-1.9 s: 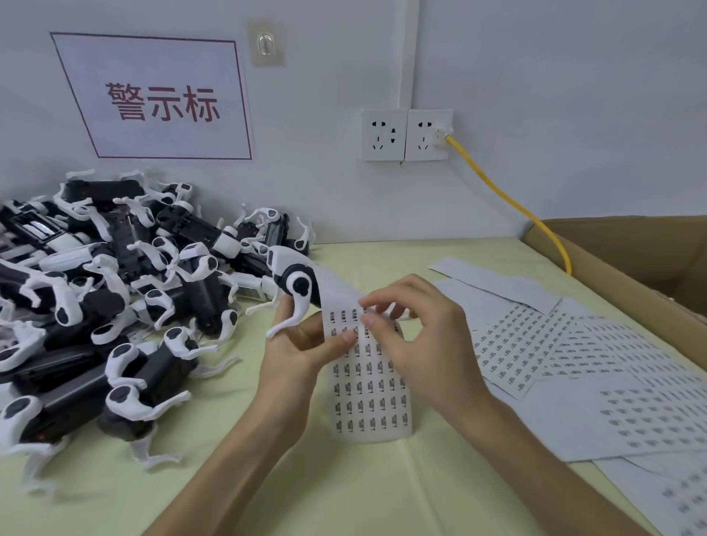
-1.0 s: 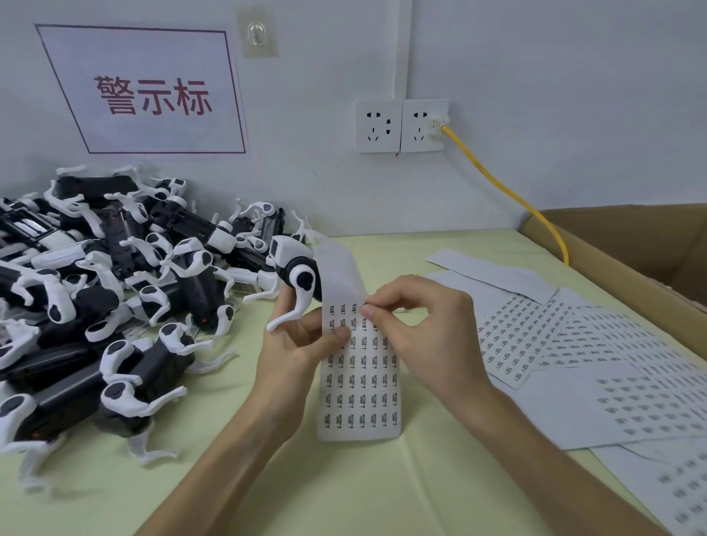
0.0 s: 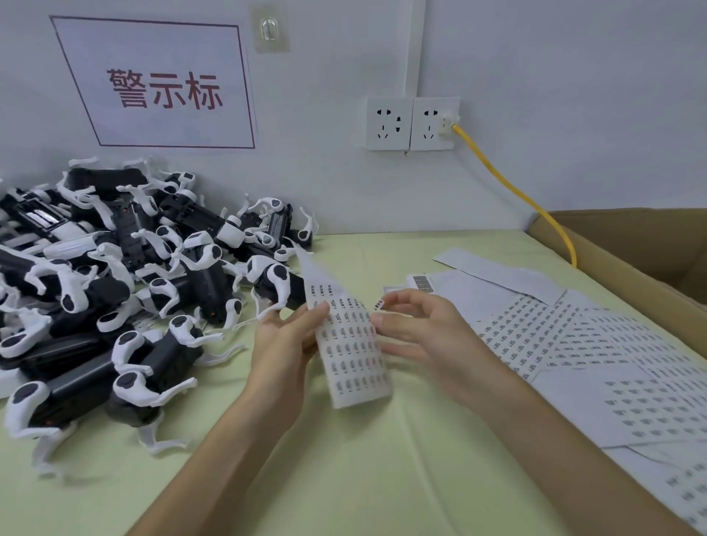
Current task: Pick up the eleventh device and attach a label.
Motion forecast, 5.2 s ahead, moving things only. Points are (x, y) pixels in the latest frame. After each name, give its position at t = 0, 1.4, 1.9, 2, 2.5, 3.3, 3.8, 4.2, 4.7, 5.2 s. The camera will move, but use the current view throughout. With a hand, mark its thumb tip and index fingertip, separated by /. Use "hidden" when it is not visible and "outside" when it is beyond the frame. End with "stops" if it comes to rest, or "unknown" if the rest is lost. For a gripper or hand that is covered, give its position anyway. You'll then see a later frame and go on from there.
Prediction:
black and white robot dog: (289, 287) (324, 290) (312, 286) (313, 286) (323, 284) (318, 292) (309, 278) (317, 280) stops
narrow white label sheet: (346, 337) (392, 364) stops
small warning label: (379, 305) (364, 312) (351, 298) (353, 298) (365, 297) (380, 278) (345, 303) stops
left hand: (328, 307)/(311, 302) (359, 323)/(346, 284) (342, 309)/(320, 288) (345, 312)/(316, 308) (360, 316)/(329, 280) (334, 292)/(317, 300) (309, 280)/(320, 274) (349, 305)/(332, 295) (347, 308)/(336, 298) (342, 308)/(330, 296)
right hand: (368, 317)/(376, 305) (380, 325)/(365, 302) (360, 313)/(357, 307) (359, 312)/(357, 309) (369, 306)/(365, 309) (384, 286)/(382, 290) (376, 295)/(350, 312) (361, 314)/(351, 312) (361, 313)/(352, 312) (361, 321)/(343, 310)

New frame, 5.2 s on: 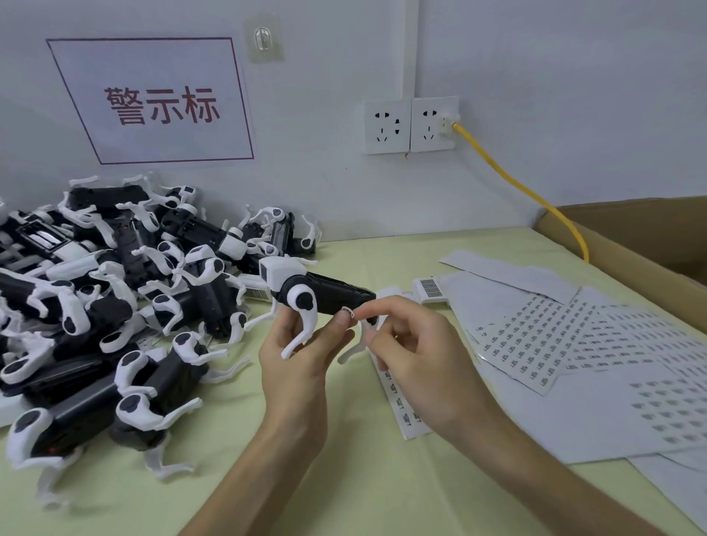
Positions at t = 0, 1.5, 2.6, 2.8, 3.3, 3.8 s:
black and white robot dog: (325, 294) (306, 297) (311, 294) (301, 294) (317, 290) (321, 295)
small warning label: (347, 312) (326, 306) (328, 303) hidden hidden hidden
left hand: (348, 318)/(335, 306) (324, 307)/(326, 309) (339, 303)/(343, 298) (332, 298)/(323, 300) (349, 300)/(348, 299) (340, 308)/(344, 294)
right hand: (369, 331)/(349, 320) (384, 325)/(352, 313) (357, 330)/(355, 288) (349, 335)/(350, 287) (370, 318)/(355, 293) (358, 316)/(353, 293)

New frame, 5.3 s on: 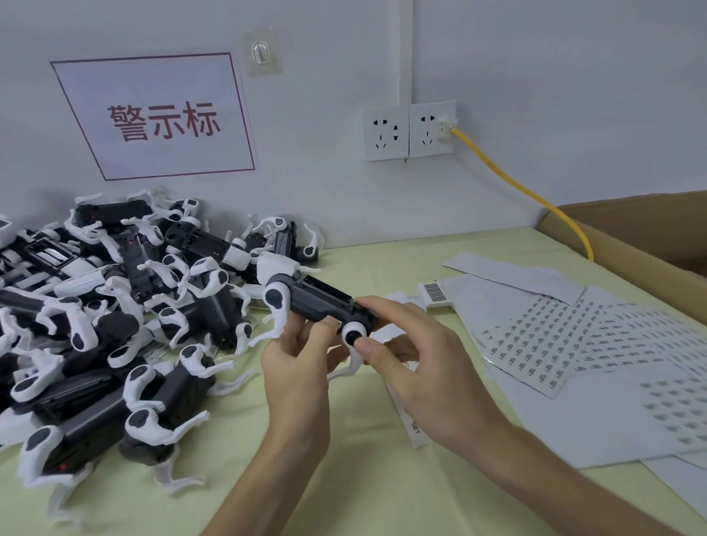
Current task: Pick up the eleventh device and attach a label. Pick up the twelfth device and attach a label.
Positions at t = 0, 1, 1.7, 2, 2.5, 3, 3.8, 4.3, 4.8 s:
black and white robot dog: (315, 301) (344, 301) (368, 306) (387, 319) (367, 319) (354, 315) (453, 282) (692, 216) hidden
small warning label: hidden (356, 323) (375, 336) (401, 350) hidden hidden hidden hidden hidden
left hand: (335, 321)/(343, 317) (349, 311)/(369, 311) (365, 327)/(372, 318) (376, 336)/(385, 328) (346, 308)/(386, 300) (339, 307)/(380, 298) (371, 329)/(388, 325) (409, 389)/(415, 359) (402, 383)/(412, 355)
right hand: (355, 336)/(350, 302) (361, 328)/(377, 317) (376, 320)/(388, 285) (388, 305)/(383, 282) (376, 324)/(363, 269) (378, 313)/(379, 299) (456, 276)/(436, 283) outside/(654, 227) (405, 257)/(393, 263)

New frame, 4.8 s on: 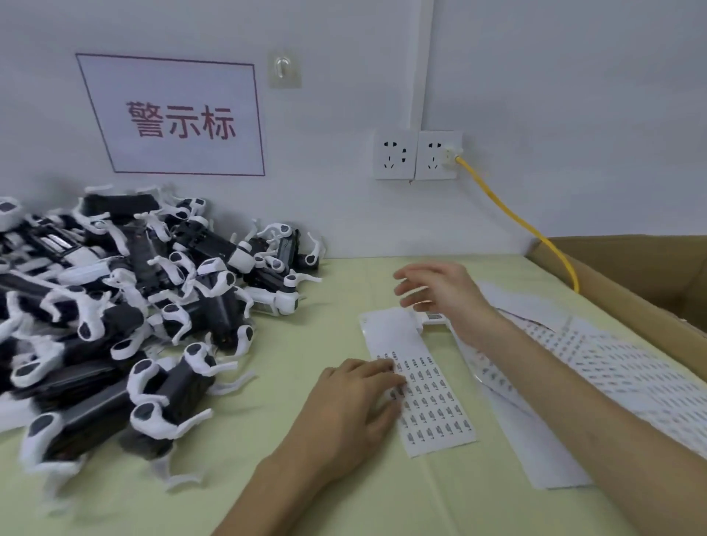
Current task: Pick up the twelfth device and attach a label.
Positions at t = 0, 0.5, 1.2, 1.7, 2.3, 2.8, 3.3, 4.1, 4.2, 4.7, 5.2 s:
black and white robot dog: (271, 298) (272, 300) (367, 294) (342, 309) (361, 296) (345, 308) (367, 324) (390, 348) (390, 349) (350, 316) (365, 324)
left hand: (398, 395)/(409, 369) (379, 394)/(375, 403) (362, 340)/(321, 279) (359, 330)/(344, 304) (361, 322)/(376, 298) (336, 312)/(367, 315) (377, 336)/(386, 321) (397, 375)/(392, 358) (394, 374)/(391, 359) (357, 315)/(381, 311) (377, 327)/(384, 317)
right hand: (408, 274)/(396, 279) (277, 306)/(290, 278) (405, 291)/(377, 305) (392, 315)/(377, 301) (374, 331)/(392, 303) (359, 350)/(377, 313) (378, 332)/(384, 317) (394, 330)/(400, 332) (401, 324)/(402, 333) (386, 327)/(370, 302) (397, 313)/(394, 323)

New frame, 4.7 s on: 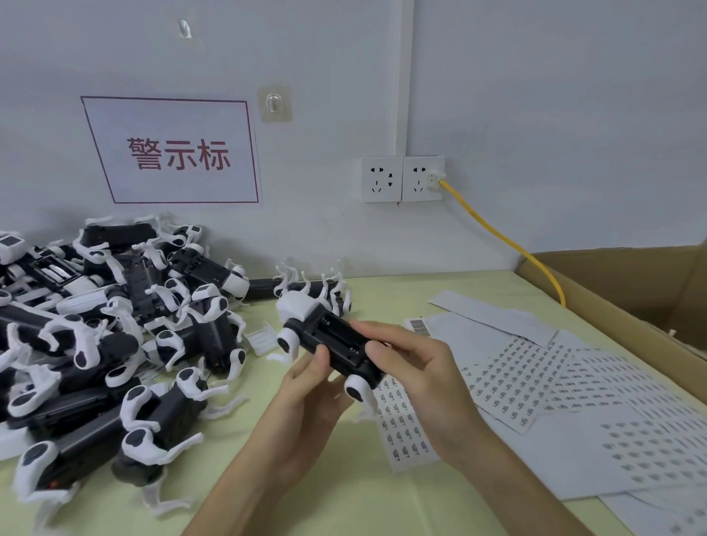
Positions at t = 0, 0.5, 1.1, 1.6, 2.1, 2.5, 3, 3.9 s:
narrow white label sheet: (400, 411) (400, 411) (393, 407) (378, 362) (366, 353) (368, 367) (368, 374) (368, 365)
black and white robot dog: (331, 339) (346, 346) (282, 328) (290, 330) (309, 324) (303, 316) (307, 319) (298, 331)
small warning label: hidden hidden hidden hidden hidden hidden (361, 353) (381, 337)
left hand: (338, 338)/(365, 332) (358, 348)/(368, 338) (284, 329)/(286, 350) (313, 329)/(333, 320) (350, 362)/(348, 337) (349, 365)/(348, 333) (350, 365)/(342, 345) (339, 351)/(334, 328)
right hand: (368, 348)/(353, 324) (379, 334)/(377, 343) (387, 395)/(393, 362) (400, 335)/(392, 313) (385, 345)/(376, 324) (356, 362)/(366, 342) (369, 356)/(369, 359) (382, 334)/(372, 341)

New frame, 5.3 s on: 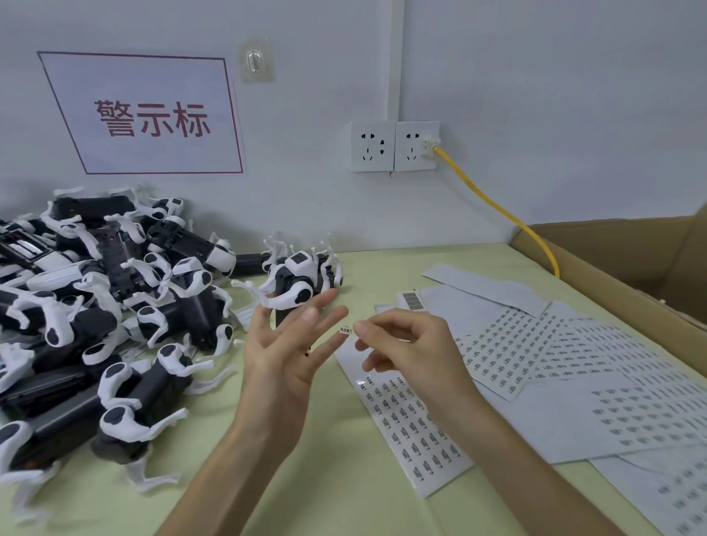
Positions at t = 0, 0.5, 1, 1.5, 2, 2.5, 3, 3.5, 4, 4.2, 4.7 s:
black and white robot dog: (294, 287) (301, 290) (305, 301) (310, 306) (297, 301) (298, 301) (301, 305) (299, 314) (299, 316) stops
small warning label: (346, 330) (361, 320) (384, 277) (389, 258) (356, 299) (330, 314) (329, 316) (325, 323) (325, 324) stops
left hand: (314, 313)/(295, 286) (328, 315)/(294, 290) (265, 295)/(271, 307) (309, 295)/(338, 284) (313, 309)/(324, 298) (327, 320)/(316, 296) (332, 323)/(313, 306) (330, 331)/(313, 319) (328, 332)/(320, 319) stops
right hand: (356, 323)/(357, 333) (356, 322)/(365, 330) (327, 364)/(376, 280) (358, 343)/(384, 264) (376, 310)/(360, 305) (344, 337)/(333, 322) (346, 340)/(331, 327) (342, 346)/(325, 332) (341, 346)/(325, 333) (342, 347)/(323, 331) (345, 347)/(318, 330)

